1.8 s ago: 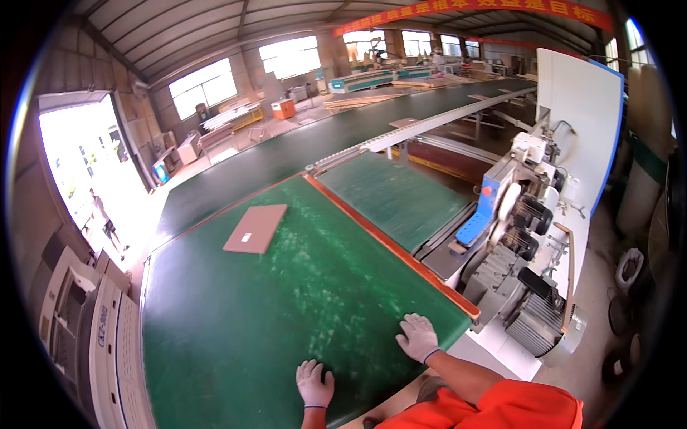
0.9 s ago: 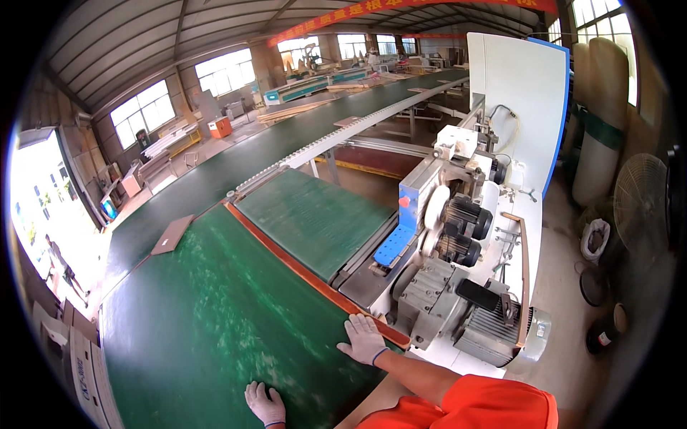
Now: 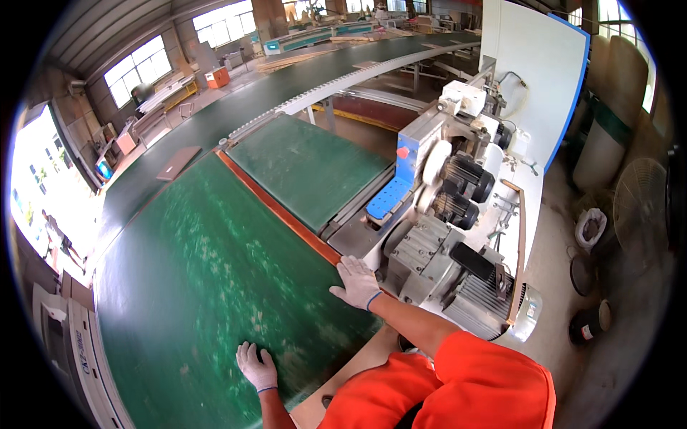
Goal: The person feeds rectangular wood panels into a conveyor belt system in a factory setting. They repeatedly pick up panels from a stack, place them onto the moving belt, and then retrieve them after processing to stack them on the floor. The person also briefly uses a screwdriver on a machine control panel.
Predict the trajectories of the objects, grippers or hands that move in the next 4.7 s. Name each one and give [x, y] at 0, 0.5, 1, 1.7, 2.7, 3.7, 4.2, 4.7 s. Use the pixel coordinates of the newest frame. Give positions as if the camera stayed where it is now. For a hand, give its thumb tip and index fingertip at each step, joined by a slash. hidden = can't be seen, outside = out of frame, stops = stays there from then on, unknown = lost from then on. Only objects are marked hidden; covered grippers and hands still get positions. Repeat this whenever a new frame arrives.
plain pinkish-brown wood panel: hidden [410, 119] [410, 119] [410, 119] [410, 119] [317, 254] [159, 327] [163, 190]
left hand: [262, 353]/[254, 347] [263, 350]/[255, 345] [261, 346]/[253, 341] [260, 346]/[252, 340] [259, 343]/[251, 338] [332, 303]/[309, 293] [263, 342]/[238, 334] [262, 342]/[242, 334]
right hand: [334, 288]/[342, 263] [332, 286]/[343, 262] [332, 287]/[342, 261] [331, 285]/[343, 259] [366, 242]/[373, 225] [378, 255]/[391, 248] [312, 330]/[311, 314] [338, 289]/[345, 269]

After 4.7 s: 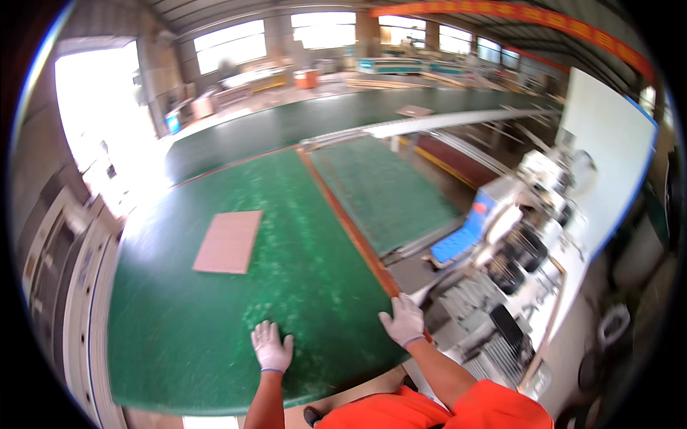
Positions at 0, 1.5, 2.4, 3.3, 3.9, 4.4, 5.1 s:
plain pinkish-brown wood panel: hidden hidden [458, 215] [431, 246] [434, 281] [342, 366] outside
left hand: [290, 339]/[273, 325] [293, 338]/[281, 326] [298, 340]/[286, 327] [311, 325]/[298, 312] [387, 318]/[369, 307] [268, 371]/[286, 352] outside
right hand: [383, 315]/[396, 298] [383, 308]/[399, 294] [398, 300]/[405, 294] [420, 295]/[429, 283] [441, 330]/[447, 324] [416, 387]/[410, 371] outside

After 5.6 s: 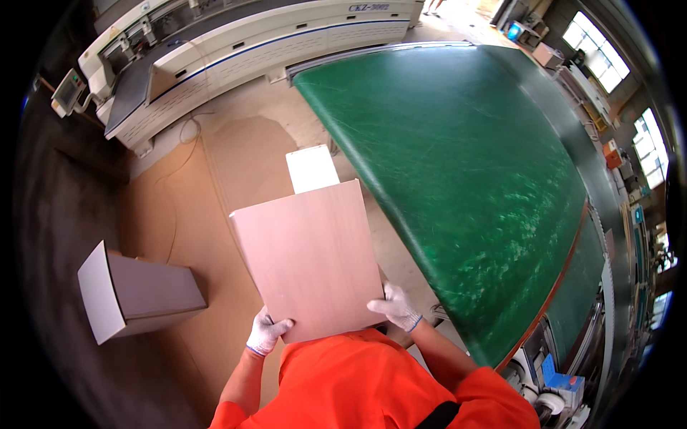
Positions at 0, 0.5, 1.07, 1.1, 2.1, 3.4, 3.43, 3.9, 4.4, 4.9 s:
plain pinkish-brown wood panel: [309, 261] [310, 325] [394, 364] [397, 368] [388, 368] [324, 341] [324, 341] [335, 339] [342, 337] [321, 348]
wood panel with white label: hidden hidden hidden hidden hidden [507, 398] [507, 398] [507, 398] [507, 398] [493, 308]
small metal scraper blade: hidden hidden hidden hidden outside [365, 368] [366, 368] [388, 366] [431, 323] [516, 289]
left hand: [291, 321]/[290, 308] [283, 339]/[281, 330] [333, 351]/[338, 345] [337, 351]/[342, 344] [409, 337]/[408, 313] [350, 326]/[337, 325] [349, 326]/[338, 324] [362, 318]/[350, 323] [356, 313]/[352, 326] [325, 313]/[325, 331]
right hand: [369, 295]/[365, 288] [385, 300]/[387, 283] [447, 364]/[441, 357] [448, 369]/[442, 360] outside [366, 367]/[366, 355] [366, 367]/[366, 355] [394, 369]/[392, 356] [437, 327]/[439, 324] [510, 291]/[516, 296]

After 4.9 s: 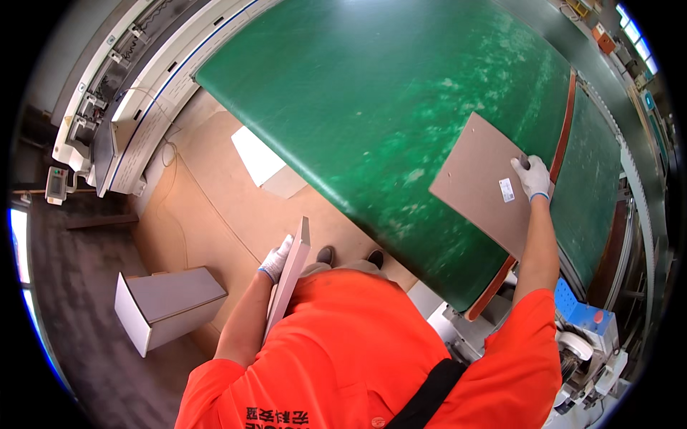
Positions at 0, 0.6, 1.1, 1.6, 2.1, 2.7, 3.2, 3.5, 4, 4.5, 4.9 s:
plain pinkish-brown wood panel: [288, 277] [263, 247] [245, 205] [271, 164] stops
wood panel with white label: [488, 184] [414, 220] [427, 257] [435, 309] [241, 218] [123, 307] [130, 327] hidden hidden hidden hidden
wood panel with white label: hidden hidden hidden hidden hidden hidden hidden hidden [541, 288] [516, 238] [503, 210]
small metal scraper blade: [523, 161] [480, 234] [446, 224] [407, 211] [363, 198] [187, 266] [239, 282] [308, 337] [442, 401] [463, 396] [456, 404]
left hand: [287, 236]/[294, 257] [266, 235]/[274, 242] [214, 186]/[222, 205] [257, 175]/[256, 185] [251, 249]/[265, 243] [165, 330]/[164, 323] [146, 345]/[143, 345] [207, 267]/[202, 260] [359, 285]/[365, 274] [505, 207]/[510, 186] [518, 180]/[515, 164]
right hand: [514, 164]/[526, 171] [467, 230]/[481, 238] [476, 258]/[476, 263] [478, 300]/[480, 299] [347, 197]/[357, 202] [184, 272]/[188, 272] [236, 288]/[241, 290] [301, 310]/[304, 311] [435, 396]/[449, 398] [458, 395]/[465, 406] [454, 398]/[456, 413]

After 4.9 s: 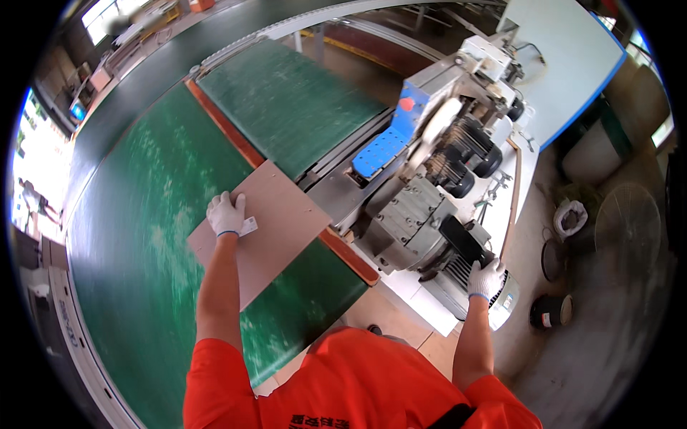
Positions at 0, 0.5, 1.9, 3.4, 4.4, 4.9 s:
wood panel with white label: [259, 232] [304, 314] outside hidden hidden hidden
left hand: [241, 198]/[228, 196] [266, 298]/[247, 294] outside outside [352, 401]/[334, 395] [312, 312]/[295, 298]
right hand: [479, 264]/[498, 257] [346, 338]/[339, 335] outside outside [410, 351]/[413, 334] [415, 336]/[421, 327]

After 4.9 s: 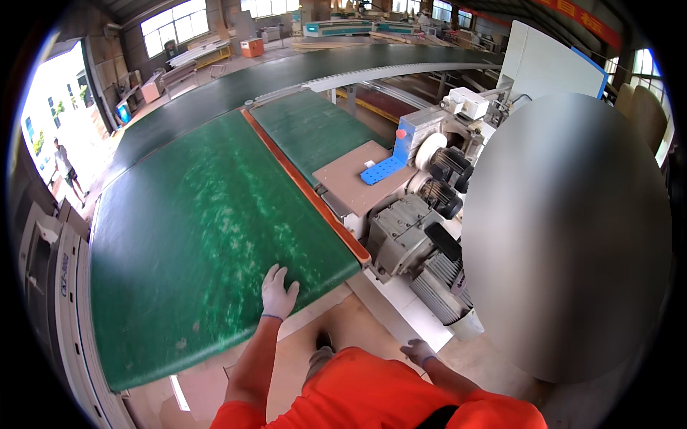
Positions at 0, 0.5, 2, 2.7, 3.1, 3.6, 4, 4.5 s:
wood panel with white label: [361, 177] [334, 199] outside hidden hidden hidden hidden hidden
left hand: [295, 284]/[283, 269] [309, 202]/[297, 189] outside unknown
right hand: [399, 350]/[407, 344] [367, 301]/[379, 295] [309, 424]/[311, 420] outside [341, 417]/[344, 416] [398, 287]/[400, 278] [405, 289]/[412, 263] [406, 284]/[411, 263]

